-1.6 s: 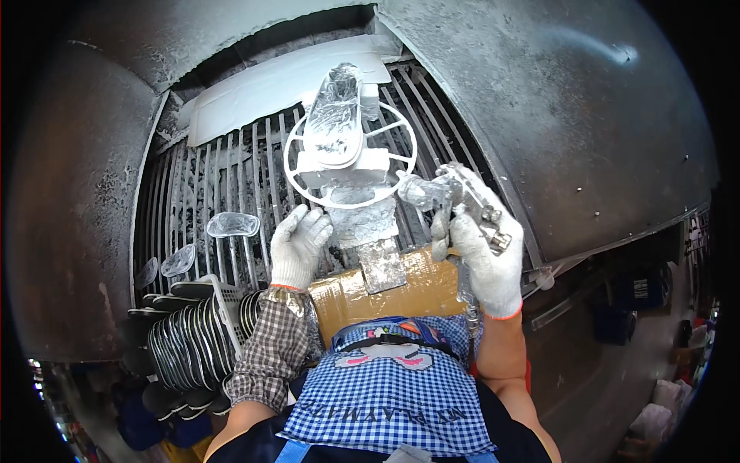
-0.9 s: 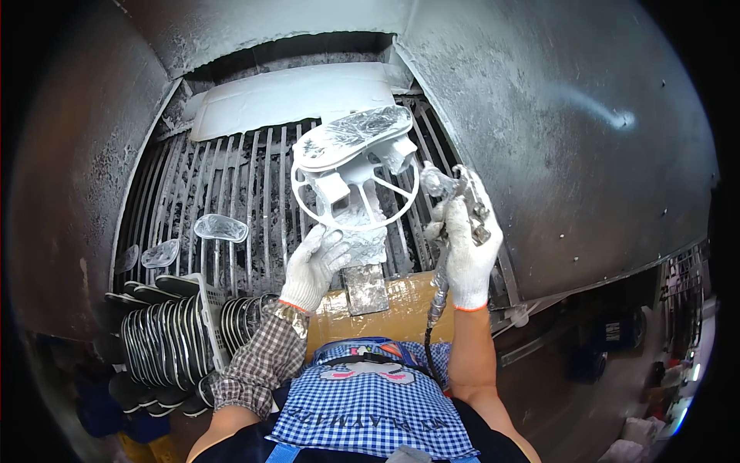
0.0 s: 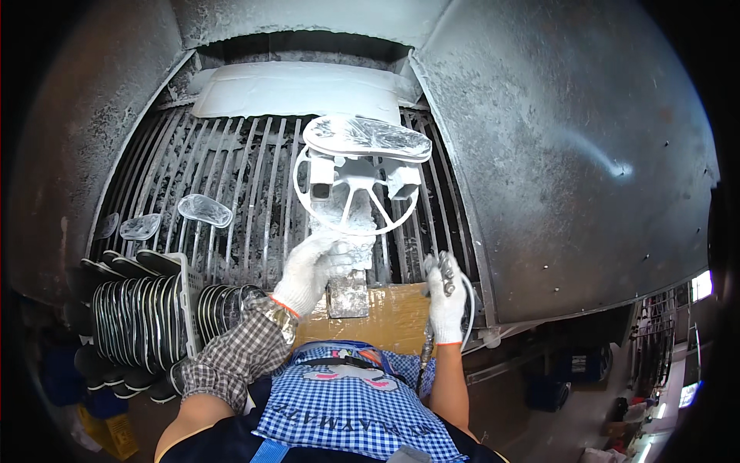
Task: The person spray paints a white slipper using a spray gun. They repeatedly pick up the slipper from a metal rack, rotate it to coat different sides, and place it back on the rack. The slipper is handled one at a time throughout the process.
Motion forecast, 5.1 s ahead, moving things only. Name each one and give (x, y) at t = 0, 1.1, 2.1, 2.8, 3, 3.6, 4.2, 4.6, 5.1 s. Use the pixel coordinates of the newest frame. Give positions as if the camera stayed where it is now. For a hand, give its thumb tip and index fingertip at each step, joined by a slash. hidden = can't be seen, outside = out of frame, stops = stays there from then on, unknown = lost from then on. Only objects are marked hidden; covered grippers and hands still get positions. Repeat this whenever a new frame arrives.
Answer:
metal spray gun: (444, 270) (426, 312) (425, 311) (422, 316) (421, 317) (412, 315) stops
plastic-wrapped slipper sole: (368, 139) (307, 138) (251, 225) (264, 225) stops
plastic-wrapped slipper sole: hidden hidden hidden (258, 332) (259, 327) (394, 163) (374, 139) (371, 141) (368, 142)
left hand: (327, 237)/(340, 233) (340, 169)/(332, 142) (261, 233)/(272, 232) (257, 300)/(251, 282) (258, 304)/(255, 288) (323, 140)/(325, 126) (322, 120)/(322, 110) (318, 127)/(303, 114) (286, 125)/(277, 116)
right hand: (432, 271)/(443, 256) (414, 310)/(422, 302) (413, 309)/(424, 302) (410, 312)/(420, 305) (410, 315)/(421, 305) (404, 313)/(416, 304) stops

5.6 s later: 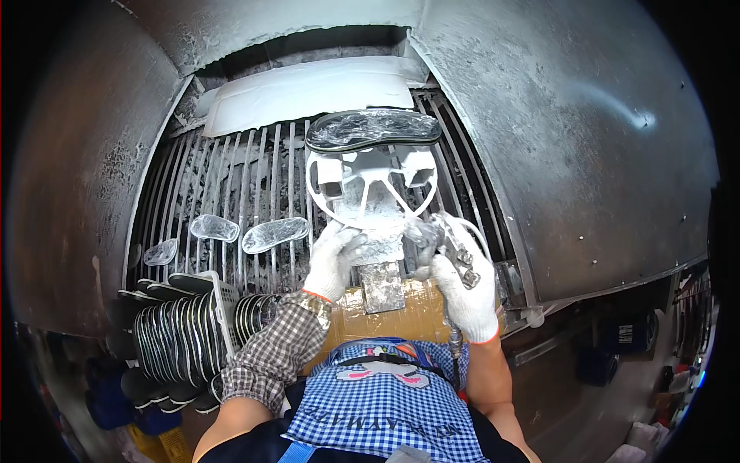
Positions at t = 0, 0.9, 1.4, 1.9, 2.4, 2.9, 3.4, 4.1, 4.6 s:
metal spray gun: (445, 245) (431, 200) (452, 201) (468, 194) (478, 200) (504, 202) (510, 228) (493, 239) (465, 225)
left hand: (349, 233)/(354, 216) (361, 231)/(368, 217) (366, 232)/(374, 220) (360, 235)/(368, 220) (357, 232)/(367, 218) (326, 227)/(337, 215) (336, 229)/(346, 216) (317, 223)/(332, 211) (297, 209)/(307, 200)
right hand: (432, 261)/(438, 221) (420, 212)/(426, 176) (437, 210)/(453, 174) (454, 205)/(464, 174) (471, 204)/(480, 173) (493, 210)/(505, 181) (505, 241)/(512, 208) (495, 246)/(495, 211) (457, 238)/(461, 199)

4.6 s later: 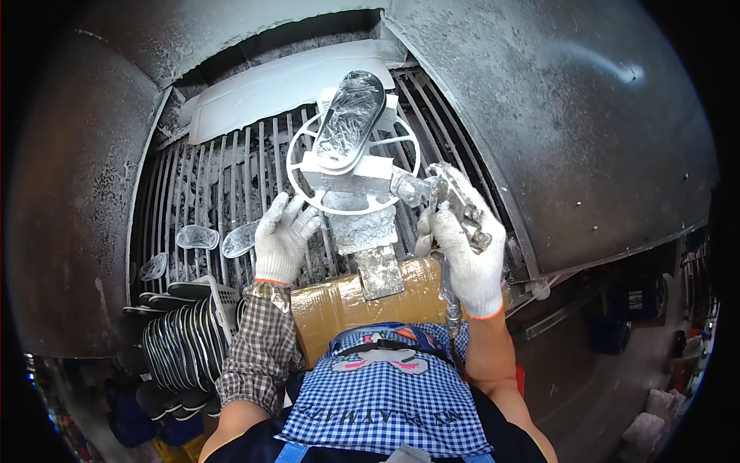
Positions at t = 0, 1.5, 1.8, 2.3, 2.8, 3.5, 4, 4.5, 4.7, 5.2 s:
metal spray gun: (444, 200) (459, 174) (474, 172) (493, 173) (472, 208) (486, 210) (460, 207) (441, 177) (464, 174) (480, 218)
left hand: (277, 204)/(289, 194) (313, 219)/(332, 203) (298, 217)/(318, 199) (275, 205)/(290, 193) (320, 219)/(336, 208) (302, 214)/(323, 197) (273, 195)/(284, 187) (257, 168)/(272, 166) (259, 167)/(273, 167) (313, 205)/(334, 197)
right hand: (435, 215)/(438, 174) (448, 183)/(453, 149) (463, 178)/(467, 147) (487, 179)/(491, 149) (467, 224)/(471, 183) (483, 223)/(483, 182) (455, 219)/(452, 179) (431, 191)/(434, 151) (452, 181)/(467, 144) (481, 224)/(487, 194)

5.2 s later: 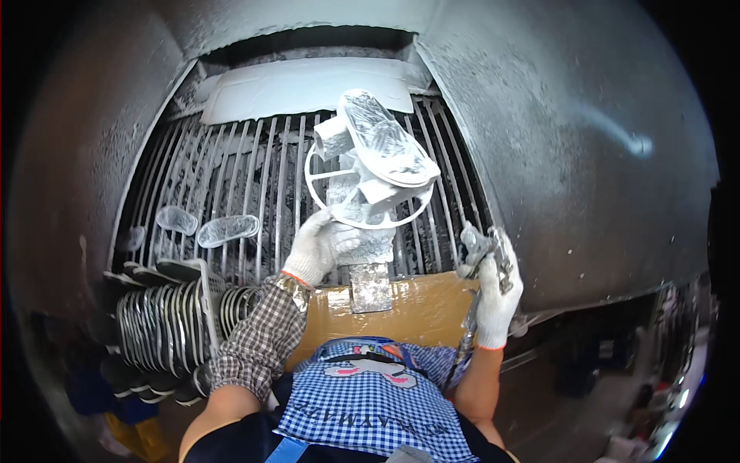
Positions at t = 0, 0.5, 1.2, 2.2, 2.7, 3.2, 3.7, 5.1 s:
metal spray gun: (486, 251) (478, 271) (454, 233) (446, 301) (444, 306) stops
plastic-wrapped slipper sole: (386, 139) (386, 139) (386, 139) (376, 135) (370, 134) (239, 179) (285, 231) (265, 201)
left hand: (326, 211)/(346, 206) (386, 218)/(401, 216) (397, 226)/(411, 229) (386, 153)/(388, 150) (389, 154)/(382, 136) (237, 183)/(238, 172) (282, 229)/(287, 225) (254, 308)/(251, 287)
right hand: (487, 256)/(494, 231) (473, 277)/(482, 251) (449, 263)/(465, 212) (434, 299)/(437, 297) (431, 312)/(441, 295) (430, 313)/(437, 299) stops

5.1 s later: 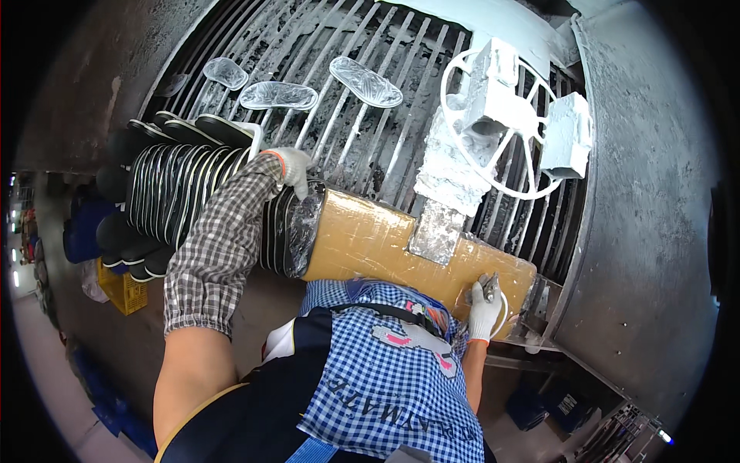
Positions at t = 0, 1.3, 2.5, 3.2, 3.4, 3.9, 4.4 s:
metal spray gun: (488, 287) (480, 283) (479, 281) (491, 282) (531, 275) (587, 222) (587, 220)
plastic-wrapped slipper sole: (303, 229) (385, 236) (549, 87) stops
left hand: (299, 197)/(302, 171) (389, 217)/(416, 201) (509, 36)/(494, 17) (444, 33)/(425, 17) (420, 118)/(411, 98) (466, 176)/(475, 161) (468, 183)/(482, 164)
right hand: (476, 286)/(486, 276) (468, 281)/(479, 274) (467, 281)/(480, 275) (484, 277)/(501, 269) (523, 276)/(540, 253) (568, 242)/(605, 181) (579, 231)/(603, 196)

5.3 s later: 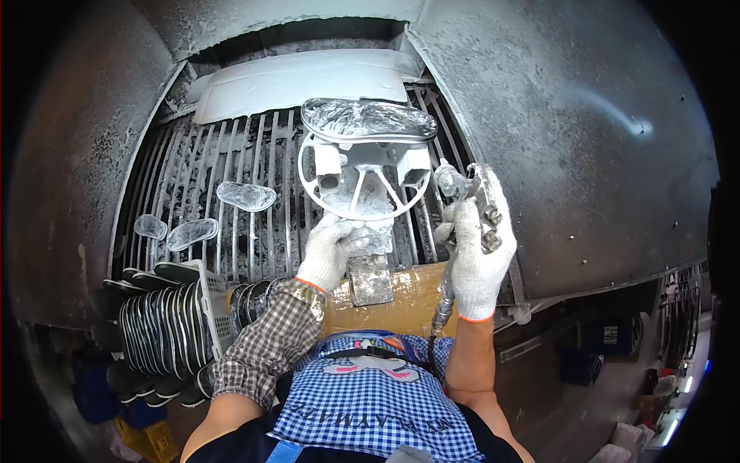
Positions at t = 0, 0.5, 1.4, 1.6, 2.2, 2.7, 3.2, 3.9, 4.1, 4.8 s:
metal spray gun: (474, 197) (483, 207) (500, 226) (492, 229) (468, 221) (474, 190) (450, 199) (488, 190) (461, 197) (499, 198)
left hand: (347, 226)/(354, 204) (330, 222)/(340, 205) (312, 213)/(321, 198) (335, 220)/(347, 205) (298, 203)/(315, 195) (273, 184)/(290, 182) (271, 179)/(287, 178) (326, 214)/(343, 213) (328, 213)/(344, 210) (306, 205)/(328, 199)
right hand: (459, 207)/(476, 174) (470, 217)/(483, 183) (498, 238)/(503, 205) (494, 237)/(499, 202) (460, 230)/(465, 192) (464, 198)/(476, 167) (444, 205)/(448, 169) (479, 195)/(490, 170) (457, 205)/(466, 172) (491, 204)/(501, 177)

